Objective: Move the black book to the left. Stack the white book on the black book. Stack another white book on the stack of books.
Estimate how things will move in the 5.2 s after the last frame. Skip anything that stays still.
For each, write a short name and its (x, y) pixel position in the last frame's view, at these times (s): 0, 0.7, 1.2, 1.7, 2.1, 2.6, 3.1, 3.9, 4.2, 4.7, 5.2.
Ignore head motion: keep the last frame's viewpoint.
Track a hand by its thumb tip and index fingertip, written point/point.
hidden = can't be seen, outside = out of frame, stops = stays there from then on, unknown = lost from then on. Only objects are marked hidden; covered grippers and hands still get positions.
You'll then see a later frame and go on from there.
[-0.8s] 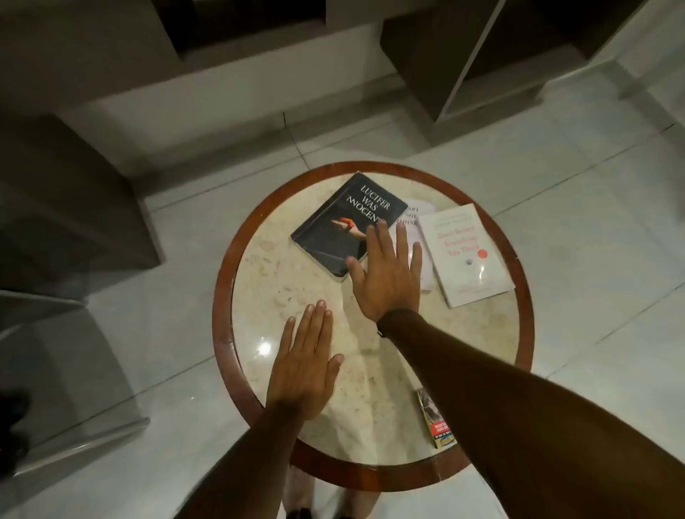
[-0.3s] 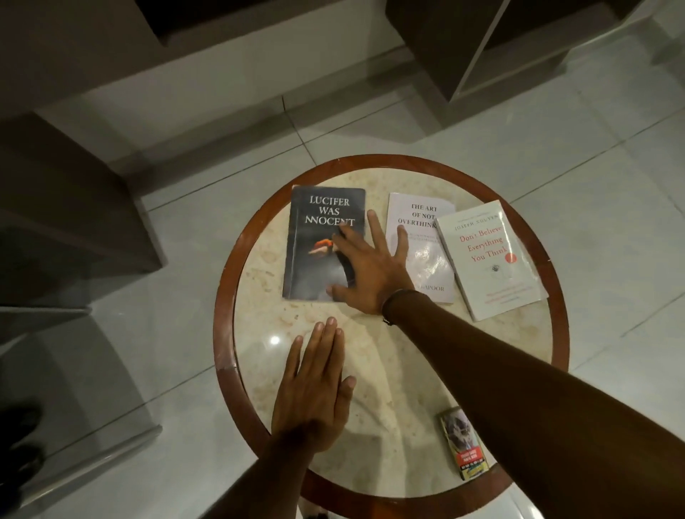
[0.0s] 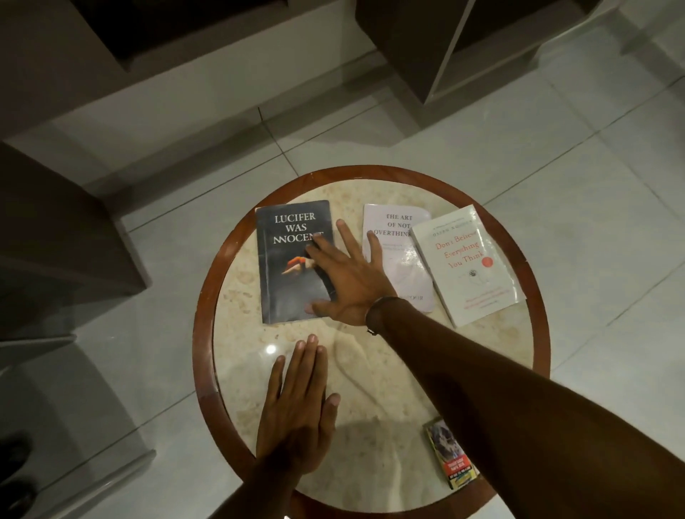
black book 'Lucifer Was Innocent': (296, 262) (298, 263) (298, 263) (298, 263) (298, 263) (298, 263) (298, 263) hidden hidden hidden (311, 242)
white book 'The Art of Not Overthinking': (397, 258) (397, 258) (394, 258) (395, 242) (301, 257) (292, 262) (292, 262) (292, 262) (298, 260) (308, 257) (320, 254)
white book with red title 'Don't Believe Everything You Think': (468, 265) (468, 265) (468, 265) (468, 265) (468, 265) (489, 265) (466, 268) (326, 247) (288, 257) (290, 256) (302, 257)
left hand: (333, 391)/(321, 349) (328, 394)/(317, 351) (328, 393)/(317, 350) (330, 394)/(316, 350) (331, 392)/(318, 350) (330, 394)/(318, 351) (328, 395)/(316, 351) (329, 391)/(316, 348) (333, 391)/(317, 350) (275, 263)/(253, 261) (272, 275)/(255, 239)
right hand: (307, 300)/(311, 241) (476, 283)/(496, 263) (387, 283)/(435, 276) (416, 261)/(411, 246) (321, 267)/(332, 260) (466, 283)/(514, 273) (446, 293)/(491, 282) (352, 256)/(358, 249) (312, 263)/(329, 262) (298, 260)/(335, 248) (323, 264)/(349, 228)

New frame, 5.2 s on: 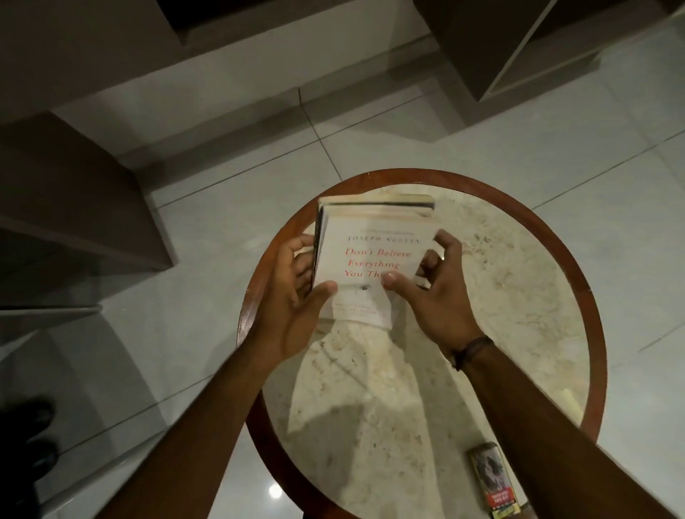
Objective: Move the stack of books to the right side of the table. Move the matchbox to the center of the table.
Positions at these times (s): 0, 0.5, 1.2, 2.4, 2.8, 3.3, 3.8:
black book 'Lucifer Was Innocent': (375, 251) (359, 281) (548, 337) (539, 339) stops
white book 'The Art of Not Overthinking': (374, 260) (357, 291) hidden hidden hidden hidden hidden
white book with red title 'Don't Believe Everything You Think': (370, 270) (358, 303) (546, 347) stops
small colorful matchbox: (493, 480) (493, 480) (493, 480) (488, 479) (404, 346) (358, 263) (355, 269)
left hand: (333, 284)/(319, 244) (330, 302)/(316, 282) (511, 356)/(507, 325) (344, 412)/(338, 365) stops
right hand: (387, 277)/(416, 240) (382, 303)/(377, 281) (566, 368)/(573, 348) outside/(500, 478) (393, 376)/(416, 331) (342, 281)/(370, 249) (336, 290)/(367, 255)

